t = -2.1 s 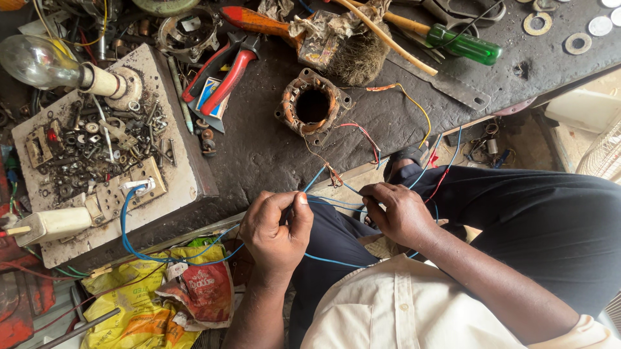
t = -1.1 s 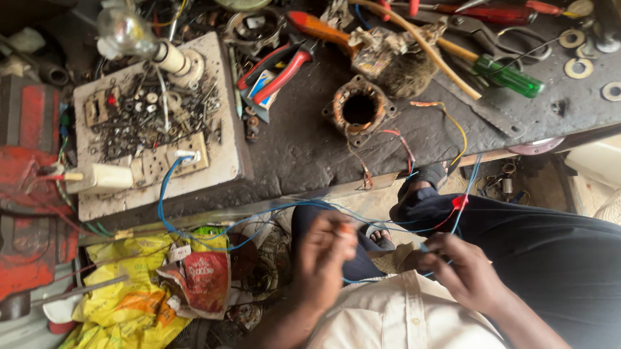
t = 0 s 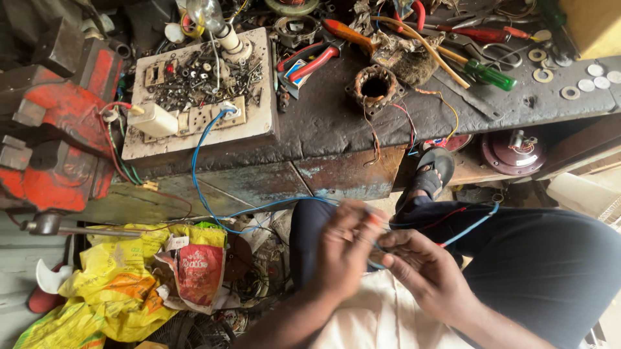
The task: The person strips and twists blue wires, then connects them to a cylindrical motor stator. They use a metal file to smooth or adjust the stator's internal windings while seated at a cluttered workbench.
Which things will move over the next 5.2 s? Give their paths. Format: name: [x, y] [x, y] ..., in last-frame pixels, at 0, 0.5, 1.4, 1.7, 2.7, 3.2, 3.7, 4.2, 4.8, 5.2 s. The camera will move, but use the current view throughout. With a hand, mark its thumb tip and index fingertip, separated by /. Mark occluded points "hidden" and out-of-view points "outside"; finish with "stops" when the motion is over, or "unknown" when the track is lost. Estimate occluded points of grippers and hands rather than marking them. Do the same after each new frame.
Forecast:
blue test wires: [296, 199] [356, 240] [242, 159] stops
left hand: [375, 220]/[383, 222] [329, 201]/[355, 191] [365, 118]/[368, 60] [371, 124]/[366, 57] [380, 113]/[355, 60] [392, 114]/[370, 59] [395, 114]/[374, 58] [394, 116]/[373, 58] [393, 119]/[373, 64] [391, 120]/[371, 65]
right hand: [387, 263]/[379, 243] [367, 272]/[376, 264] [520, 184]/[530, 167] [492, 159]/[500, 140] [400, 111]/[409, 99] [403, 121]/[403, 115] [399, 120]/[404, 114] [409, 112]/[412, 108] [406, 127]/[407, 114] [407, 134]/[413, 117]

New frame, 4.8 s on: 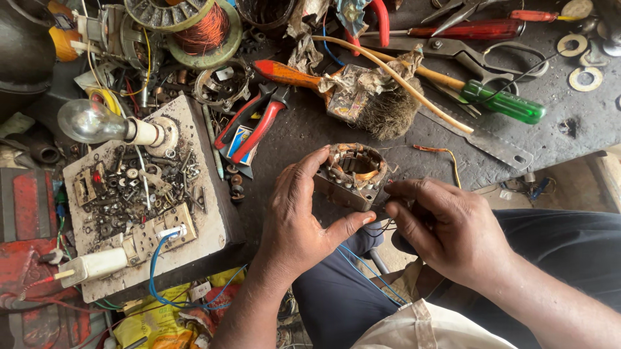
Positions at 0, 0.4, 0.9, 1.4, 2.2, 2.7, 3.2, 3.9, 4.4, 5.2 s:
motor stator with lead wires: [353, 174] [353, 174] [351, 177] [346, 180] [341, 179] [344, 181] [344, 180] [348, 176] [358, 177] [359, 178]
left hand: [372, 218]/[324, 146] [370, 218]/[322, 149] [369, 219]/[319, 153] [367, 224]/[314, 157] [367, 214]/[315, 163] [368, 213]/[318, 164] [369, 211]/[316, 162] [369, 209]/[320, 163] stops
right hand: [394, 213]/[393, 192] [397, 226]/[401, 200] [390, 254]/[371, 237] [382, 201]/[379, 184] [380, 189]/[377, 179] [383, 190]/[380, 177] [377, 189]/[376, 178] [398, 198]/[400, 184] [392, 207]/[393, 193] [391, 210]/[398, 204]

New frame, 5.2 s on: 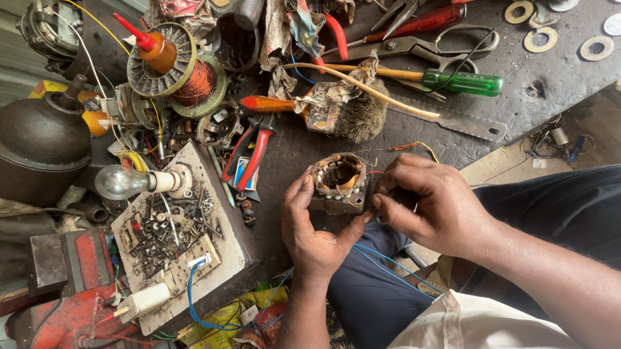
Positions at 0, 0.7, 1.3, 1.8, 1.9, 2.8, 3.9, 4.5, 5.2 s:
right hand: [381, 204]/[387, 196] [385, 223]/[379, 195] [385, 228]/[377, 214] [378, 228]/[374, 214] [377, 223]/[374, 214] [368, 208]/[372, 202] [371, 212]/[371, 203] [411, 212]/[405, 189] [524, 139]/[529, 111]

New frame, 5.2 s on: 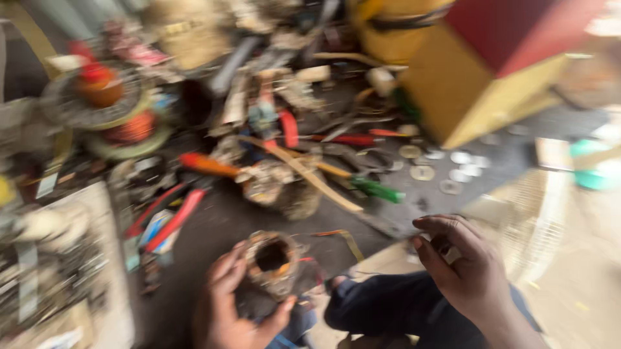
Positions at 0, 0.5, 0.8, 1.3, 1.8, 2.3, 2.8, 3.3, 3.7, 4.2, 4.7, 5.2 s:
motor stator with lead wires: [272, 262] [249, 281] [283, 271] [259, 261] [278, 263] [275, 272] [279, 259] [276, 259] [271, 268] [259, 269] [257, 275] [250, 280]
orange-handled paintbrush: [257, 179] [225, 186] [253, 126] [274, 104] stops
green-handled screwdriver: [355, 181] [355, 181] [355, 181] [355, 181] [358, 125] [341, 78] [339, 96] stops
pale yellow sleeve tube: [301, 170] [251, 169] [277, 137] [316, 91] [350, 50] stops
long-nose pliers: [347, 121] [347, 121] [347, 121] [347, 121] [347, 121] [347, 121] [347, 121] [335, 170] [322, 119] [296, 133] stops
red-handled screwdriver: [349, 140] [349, 140] [349, 140] [349, 140] [349, 140] [349, 140] [349, 140] [343, 192] [321, 161] stops
left hand: [290, 295]/[240, 259] [243, 293]/[212, 261] [249, 281]/[245, 263] [278, 292]/[227, 259] [243, 285]/[241, 270] [251, 265]/[248, 246] [251, 252]/[249, 232] [248, 242]/[247, 220] [271, 313]/[231, 282] [279, 303]/[224, 266] [279, 310]/[217, 276] [273, 310]/[215, 277]
right hand: [418, 240]/[421, 221] [291, 228]/[250, 192] [294, 96]/[271, 67] [307, 66]/[284, 43] [369, 138]/[363, 115] [341, 21]/[322, 3] [354, 169]/[339, 122] [353, 213]/[327, 175] [375, 123]/[355, 111] [385, 139]/[378, 115] [389, 132]/[386, 114] [385, 136]/[382, 122]

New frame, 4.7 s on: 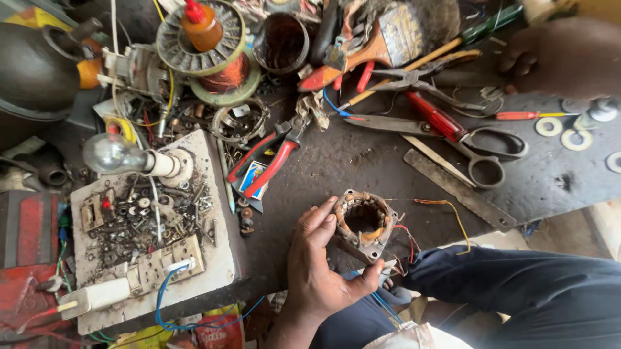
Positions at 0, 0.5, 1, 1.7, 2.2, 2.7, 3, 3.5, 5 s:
motor stator with lead wires: [364, 222] [355, 226] [347, 218] [350, 221] [351, 220] [350, 217] [355, 219] [368, 226] [371, 231]
small metal file blade: hidden hidden hidden hidden hidden [482, 95] [467, 141] [431, 254] [391, 253]
left hand: [379, 259]/[330, 215] [373, 258]/[324, 216] [363, 253]/[318, 209] [367, 253]/[321, 211] [367, 254]/[319, 210] [366, 254]/[321, 206] [373, 253]/[329, 209] [384, 260]/[339, 218] [390, 265]/[343, 223]
right hand: [512, 93]/[511, 71] [506, 98]/[505, 80] [501, 83]/[488, 73] [483, 61]/[473, 54] [492, 68]/[457, 69] [490, 106]/[482, 82] [514, 93]/[509, 77] [444, 267]/[445, 252] [390, 258]/[399, 249]

